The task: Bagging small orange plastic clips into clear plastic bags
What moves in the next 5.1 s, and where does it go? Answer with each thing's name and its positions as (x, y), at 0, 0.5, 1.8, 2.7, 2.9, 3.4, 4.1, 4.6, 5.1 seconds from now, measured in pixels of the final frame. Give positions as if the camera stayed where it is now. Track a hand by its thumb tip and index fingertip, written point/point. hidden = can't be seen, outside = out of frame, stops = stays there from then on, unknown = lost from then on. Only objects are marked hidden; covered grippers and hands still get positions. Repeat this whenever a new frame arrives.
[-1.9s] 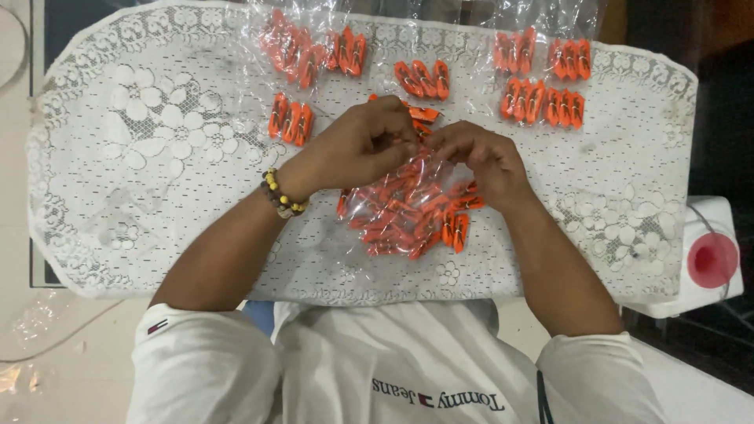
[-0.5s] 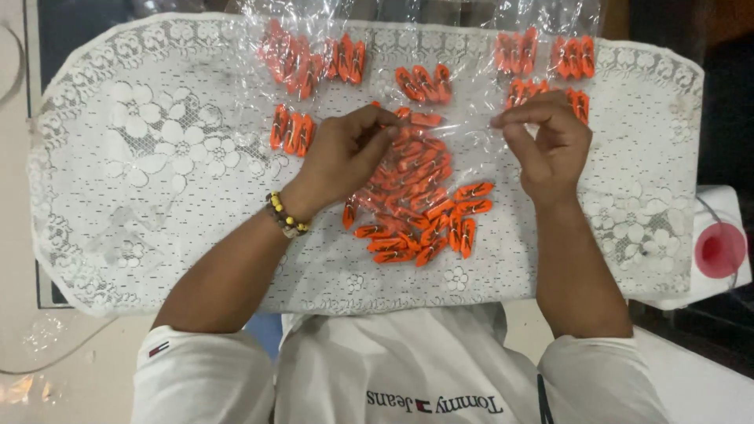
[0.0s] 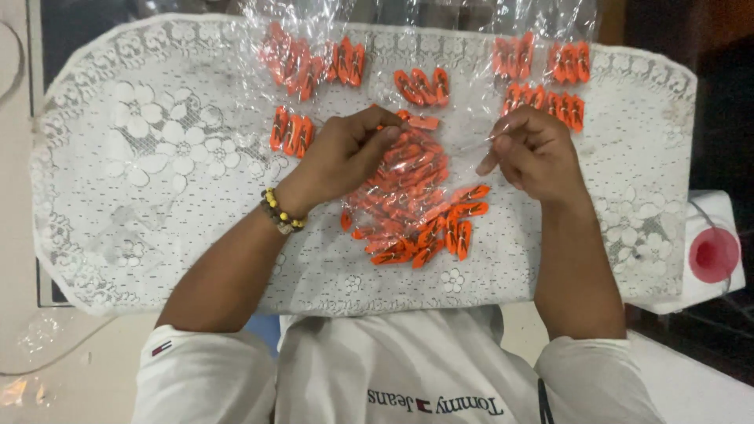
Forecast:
clear plastic bag: (430, 171) (430, 168) (439, 145) (431, 157) (427, 155) (408, 160) (450, 98) (459, 114) (469, 127)
orange plastic clip: hidden hidden (537, 97) (484, 121) (479, 124) (477, 158) (528, 117) (511, 138) (394, 155)
left hand: (393, 135)/(405, 136) (400, 135)/(399, 165) (380, 120)/(406, 128) (397, 134)/(391, 165) (391, 130)/(390, 158) (369, 123)/(372, 147) (324, 110)/(388, 135) (380, 130)/(411, 102) (373, 138)/(411, 114)
right hand: (498, 140)/(495, 139) (500, 137)/(486, 130) (539, 103)/(551, 76) (494, 122)/(491, 110) (490, 130)/(491, 102) (492, 149)/(479, 140) (537, 117)/(555, 100) (540, 141)/(553, 132) (561, 135)/(575, 138)

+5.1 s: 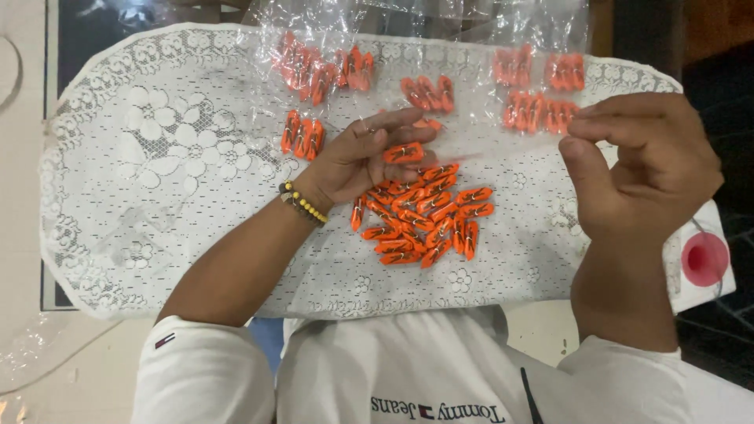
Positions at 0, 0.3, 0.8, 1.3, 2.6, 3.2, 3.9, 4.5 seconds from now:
clear plastic bag: (477, 124) (483, 112) (466, 98) (466, 92) (482, 112) (470, 118) (469, 125) (467, 149)
orange plastic clip: (403, 153) (409, 144) (395, 122) (402, 127) (407, 145) (401, 149) (404, 154) (396, 173)
orange plastic clip: (474, 196) (474, 196) (474, 196) (473, 192) (581, 93) (534, 114) (521, 129) (527, 156)
left hand: (384, 136)/(419, 115) (393, 134)/(416, 113) (381, 114)/(388, 102) (385, 118)/(396, 99) (399, 128)/(411, 123) (390, 129)/(403, 123) (391, 134)/(415, 121) (389, 135)/(430, 124)
right hand: (565, 127)/(579, 129) (577, 112)/(583, 117) (560, 119)/(563, 105) (478, 197)/(484, 191) (585, 94)/(592, 85) (541, 119)/(549, 103) (530, 134)/(534, 111) (531, 173)/(547, 143)

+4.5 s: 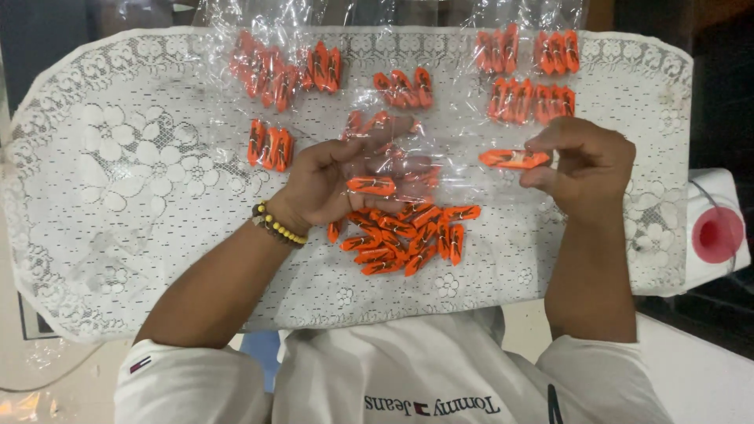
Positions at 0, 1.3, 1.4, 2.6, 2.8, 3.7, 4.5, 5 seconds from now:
clear plastic bag: (448, 155) (451, 163) (451, 164) (437, 101) (439, 107) (447, 114) (432, 130) (431, 134)
orange plastic clip: (371, 185) (372, 181) (374, 181) (367, 140) (367, 145) (372, 151) (361, 155) (360, 152)
orange plastic clip: (514, 159) (389, 169) (392, 169) (360, 126) (361, 129) (369, 136) (368, 141) (367, 144)
orange plastic clip: hidden hidden hidden (435, 163) (502, 121) (550, 98) (488, 133) (477, 137)
left hand: (360, 146)/(407, 128) (365, 142)/(409, 135) (365, 139)/(410, 138) (352, 127)/(370, 103) (352, 130)/(373, 109) (362, 137)/(377, 118) (355, 130)/(375, 114) (355, 135)/(381, 125)
right hand: (518, 178)/(535, 143) (540, 241)/(548, 130) (537, 237)/(551, 129) (446, 169)/(444, 156) (504, 127)/(514, 110) (554, 103)/(574, 93) (486, 150)/(495, 123) (500, 141)/(505, 120)

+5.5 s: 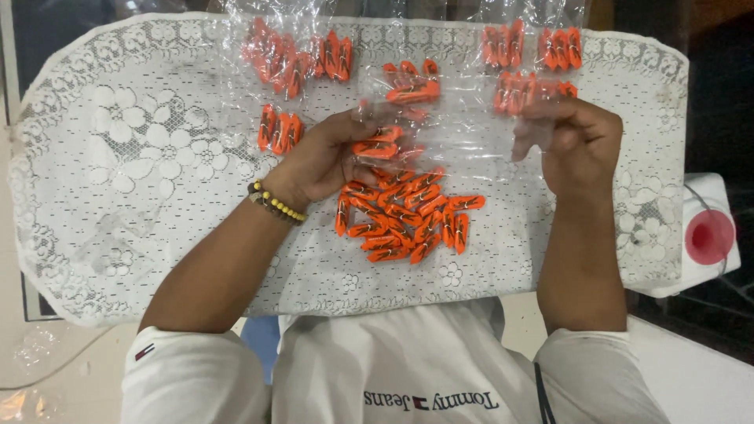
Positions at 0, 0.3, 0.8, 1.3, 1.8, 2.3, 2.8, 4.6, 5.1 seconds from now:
clear plastic bag: (448, 127) (457, 129) (488, 127) (489, 122) (477, 107) (487, 113) (406, 64) (423, 64) (423, 64)
orange plastic clip: (375, 150) (383, 157) (407, 157) (408, 156) (424, 165) (429, 170) (379, 108) (434, 82) (434, 82)
orange plastic clip: (382, 135) (392, 141) (409, 143) (409, 144) (432, 155) (438, 160) (382, 99) (420, 84) (420, 84)
orange plastic clip: (412, 94) (415, 92) (406, 138) (406, 136) (438, 150) (446, 154) (390, 91) (406, 81) (406, 81)
left hand: (373, 129)/(400, 117) (383, 138)/(408, 117) (403, 161)/(422, 127) (391, 137)/(413, 121) (412, 158)/(425, 133) (414, 163)/(419, 142) (351, 97)/(356, 88) unknown
right hand: (569, 139)/(529, 115) (603, 164)/(544, 119) (649, 197)/(592, 115) (670, 170)/(672, 48) (445, 163)/(448, 142) (437, 177)/(437, 141) (483, 119)/(488, 94) (456, 137)/(455, 125) (465, 128)/(465, 113)

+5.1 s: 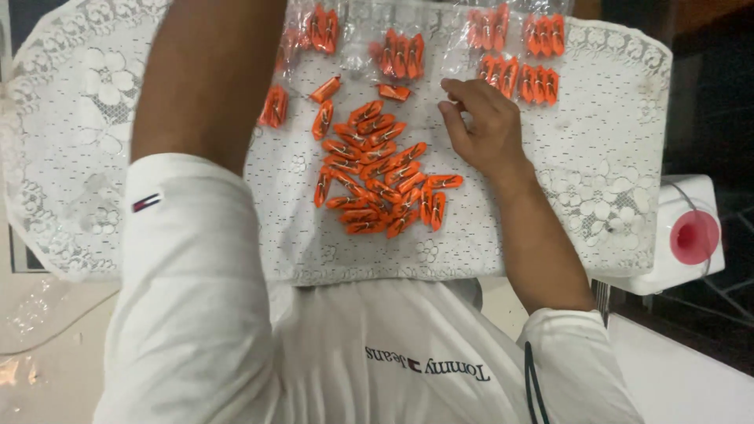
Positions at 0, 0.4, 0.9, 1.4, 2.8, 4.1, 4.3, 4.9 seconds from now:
clear plastic bag: hidden hidden (406, 165) (407, 132) (275, 194) (294, 189) (313, 163) (377, 168)
orange plastic clip: (394, 92) (394, 92) (394, 92) (394, 92) (408, 107) (409, 121) stops
orange plastic clip: (325, 90) (325, 90) (325, 90) hidden (327, 82) (354, 104) (351, 101) hidden
right hand: (444, 100)/(445, 86) (466, 85)/(488, 60) (461, 123)/(446, 91) (469, 100)/(460, 77) (416, 117)/(420, 107) (430, 128)/(416, 105) (423, 112)/(421, 88) (470, 114)/(432, 108)

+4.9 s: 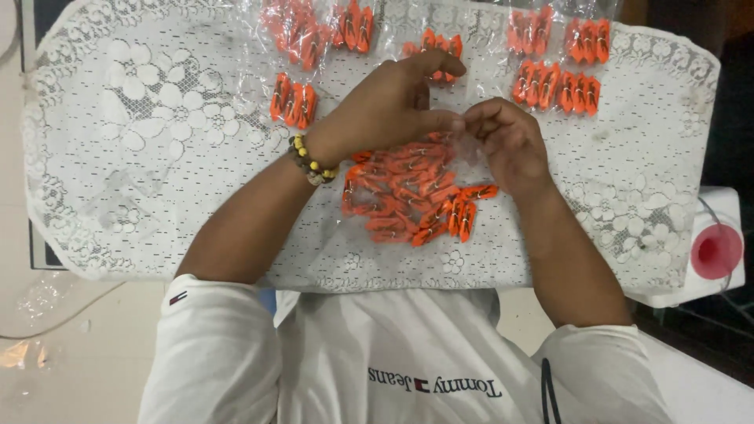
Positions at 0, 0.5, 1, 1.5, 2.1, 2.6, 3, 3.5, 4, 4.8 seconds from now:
clear plastic bag: (406, 183) (408, 164) (404, 148) (423, 138) (442, 125) (432, 118) (437, 99) (420, 89) (424, 94) (422, 101)
orange plastic clip: (446, 134) (446, 134) (446, 134) (446, 134) (446, 134) (446, 134) (449, 134) (544, 70) (571, 72) (518, 76)
left hand: (464, 130)/(460, 82) (437, 121)/(466, 74) (442, 93)/(461, 69) (464, 97)/(470, 58) (455, 81)/(440, 68) (437, 62)/(420, 74) (428, 44)/(422, 50) (404, 31)/(397, 37) (416, 48)/(408, 54) (412, 50)/(402, 51)
right hand: (511, 133)/(466, 122) (459, 157)/(477, 121) (473, 142)/(476, 135) (493, 126)/(471, 127) (547, 107)/(520, 109) (596, 91)/(531, 112) (453, 140)/(460, 130) (537, 88)/(560, 71) (561, 86)/(584, 50) (526, 94)/(532, 67)

